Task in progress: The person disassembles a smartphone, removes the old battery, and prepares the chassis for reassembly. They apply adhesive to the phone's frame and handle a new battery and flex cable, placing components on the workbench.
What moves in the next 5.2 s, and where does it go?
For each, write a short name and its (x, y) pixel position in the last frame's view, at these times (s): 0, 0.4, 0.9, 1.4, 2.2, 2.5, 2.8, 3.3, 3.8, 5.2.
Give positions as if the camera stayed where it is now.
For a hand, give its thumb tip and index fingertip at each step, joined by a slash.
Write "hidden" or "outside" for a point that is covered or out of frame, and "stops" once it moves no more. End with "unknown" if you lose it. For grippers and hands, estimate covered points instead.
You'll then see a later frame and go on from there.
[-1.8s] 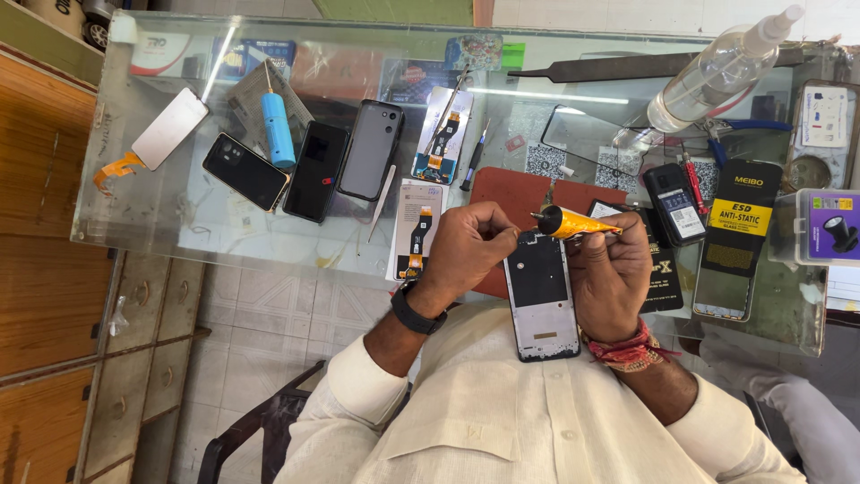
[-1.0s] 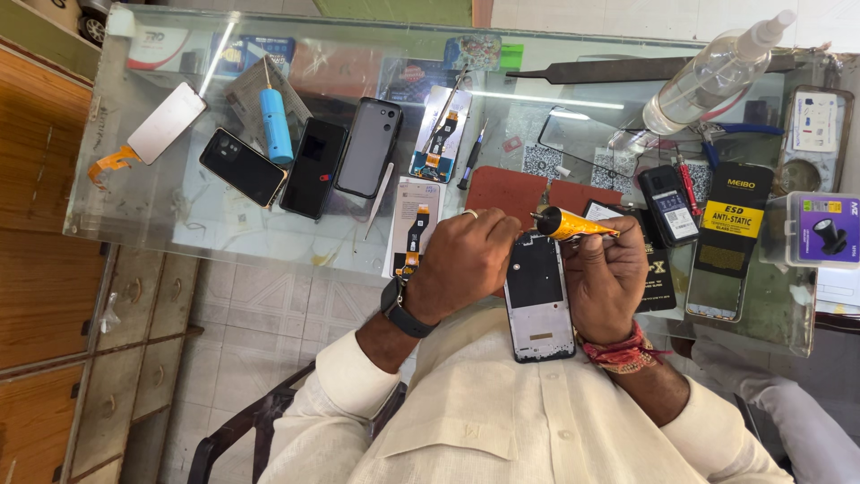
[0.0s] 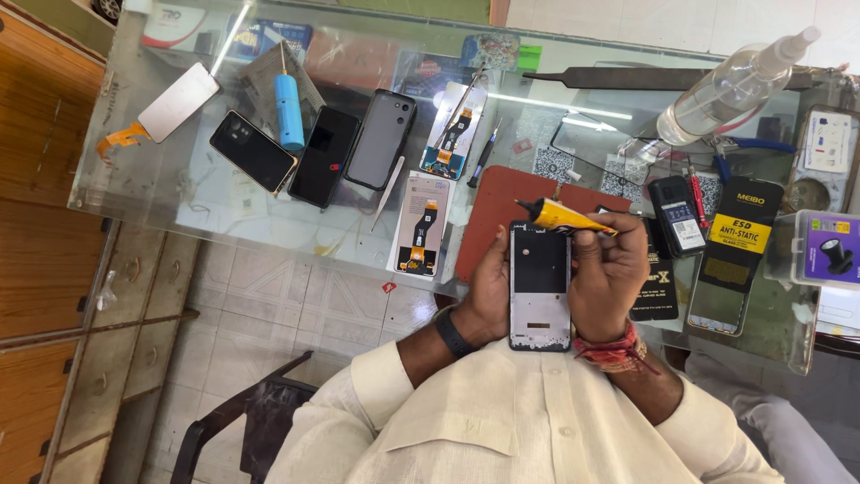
black and silver smartphone chassis: (539, 286) (536, 274) stops
yellow adhesive tube: (566, 218) (581, 223) (554, 235) (545, 238) (544, 238) (543, 238) (543, 236) (544, 238) stops
left hand: (500, 226)/(554, 231) (496, 217)/(559, 209) (497, 218)/(542, 197) stops
right hand: (583, 227)/(591, 217) (599, 233)/(609, 222) (576, 241)/(577, 236) (573, 242)/(573, 247) (581, 246)/(571, 246) (573, 245)/(569, 245) (574, 243)/(568, 242) (578, 247)/(570, 247) (575, 243)/(572, 245) (583, 241)/(576, 246)

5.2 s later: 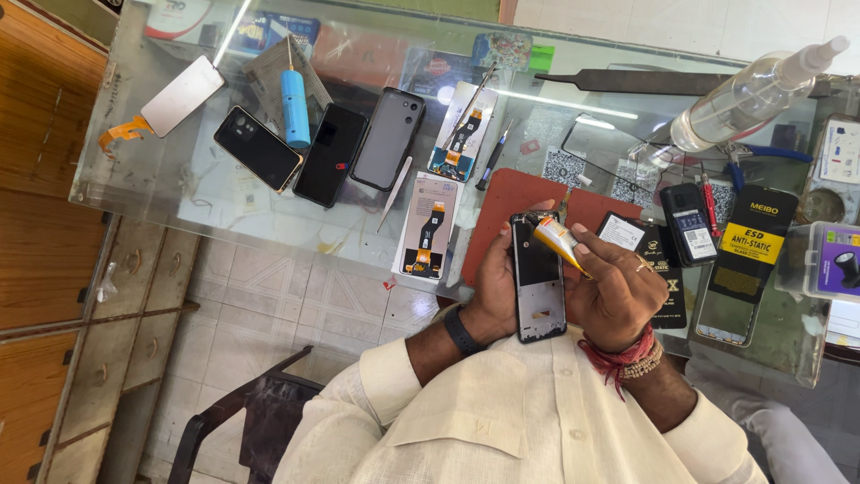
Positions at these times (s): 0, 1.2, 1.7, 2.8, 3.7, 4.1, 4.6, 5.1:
left hand: (506, 225)/(548, 205) (504, 224)/(553, 206) (505, 223)/(551, 206) (509, 225)/(559, 221) (513, 227)/(560, 221) (514, 228)/(551, 225) (515, 226)/(549, 225) (515, 222)/(564, 222)
right hand: (591, 248)/(583, 253) (599, 257)/(587, 253) (605, 261)/(591, 252) (591, 270)/(571, 244) (588, 264)/(572, 247) stops

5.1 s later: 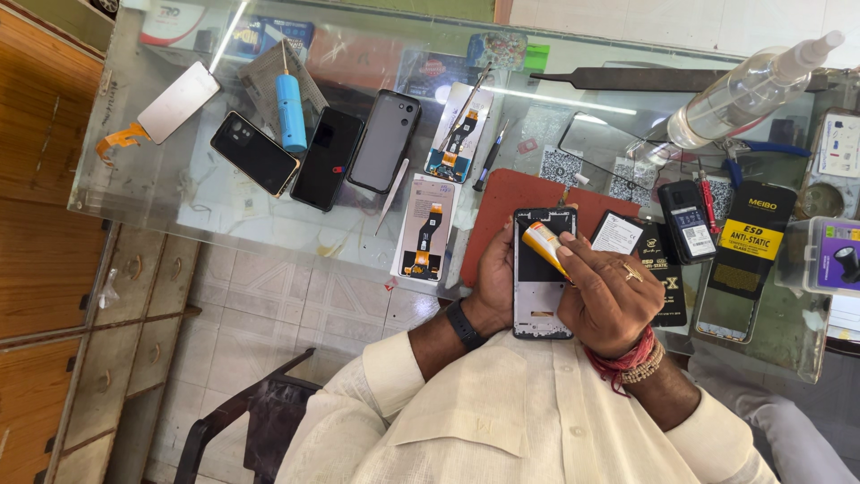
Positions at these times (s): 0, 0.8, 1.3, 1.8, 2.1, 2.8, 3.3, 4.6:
black and silver smartphone chassis: (544, 274) (544, 272) (545, 268) (545, 264) (546, 263) (548, 259) (551, 253) (552, 233)
yellow adhesive tube: (544, 246) (541, 254) (541, 256) (541, 258) (541, 260) (543, 262) (544, 261) (563, 267)
left hand: (512, 220)/(561, 219) (507, 215)/(570, 213) (507, 213)/(568, 209) (505, 210)/(568, 205) (505, 209)/(568, 206) (506, 203)/(571, 201) (508, 197)/(573, 200) (505, 184)/(567, 170)
right hand: (588, 258)/(565, 247) (581, 266)/(562, 254) (579, 267)/(561, 259) (574, 267)/(560, 261) (579, 278)/(561, 263) (579, 279)/(559, 266) (583, 282)/(563, 264) (605, 292)/(586, 271)

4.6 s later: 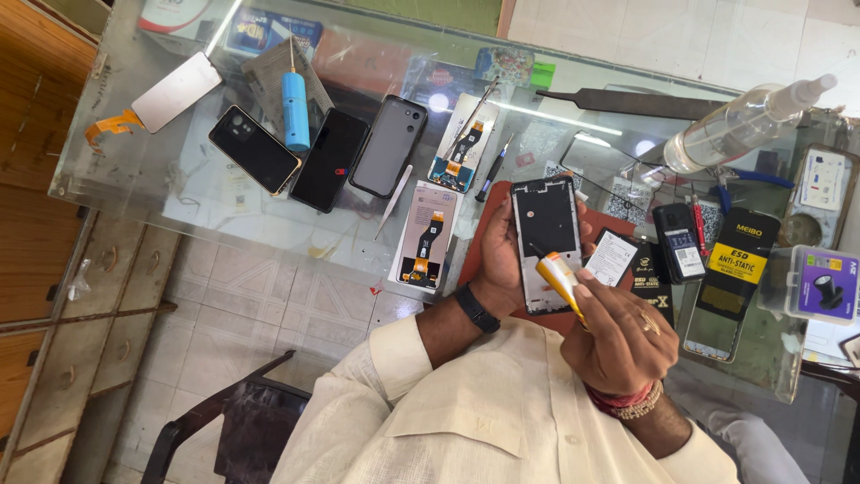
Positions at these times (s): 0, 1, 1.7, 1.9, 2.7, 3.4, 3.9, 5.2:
black and silver smartphone chassis: (548, 245) (548, 235) (546, 235) (546, 233) (545, 232) (546, 226) (544, 221) (535, 205)
yellow adhesive tube: (560, 278) (546, 265) (545, 269) (543, 268) (542, 271) (543, 273) (542, 275) (541, 284)
left hand: (504, 194)/(565, 184) (501, 184)/(564, 167) (499, 181)/(562, 164) (498, 180)/(562, 163) (498, 180)/(562, 164) (498, 175)/(558, 157) (494, 171)/(556, 152) (484, 158)/(542, 136)
right hand: (601, 304)/(583, 283) (570, 278)/(568, 269) (573, 281)/(566, 272) (573, 280)/(565, 271) (578, 283)/(564, 273) (583, 291)/(566, 278) (584, 292)/(563, 279) (580, 300)/(562, 289)

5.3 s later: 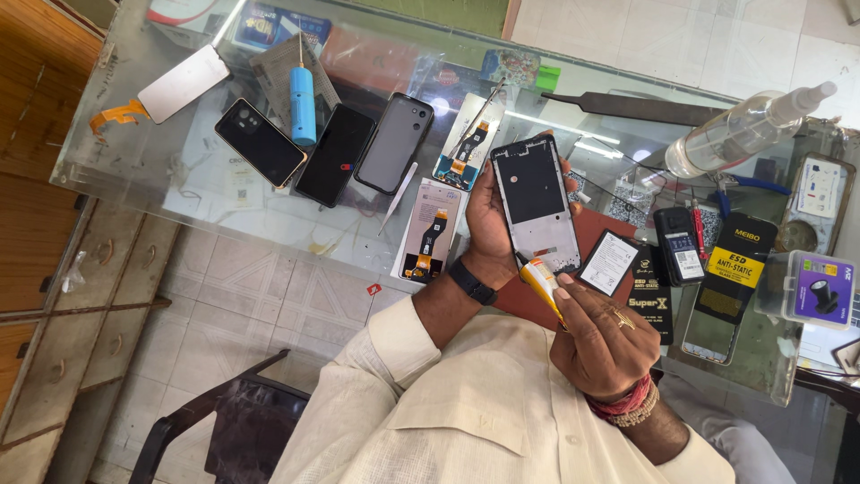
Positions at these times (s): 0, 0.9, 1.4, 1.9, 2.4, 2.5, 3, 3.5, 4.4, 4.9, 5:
black and silver smartphone chassis: (536, 207) (531, 200) (527, 196) (523, 195) (532, 193) (538, 197) (552, 210) stops
left hand: (486, 159)/(546, 141) (483, 155)/(538, 134) (479, 151)/(534, 130) (474, 149)/(531, 128) (492, 140)/(552, 127) (504, 140)/(563, 135) (530, 153)/(583, 158) stops

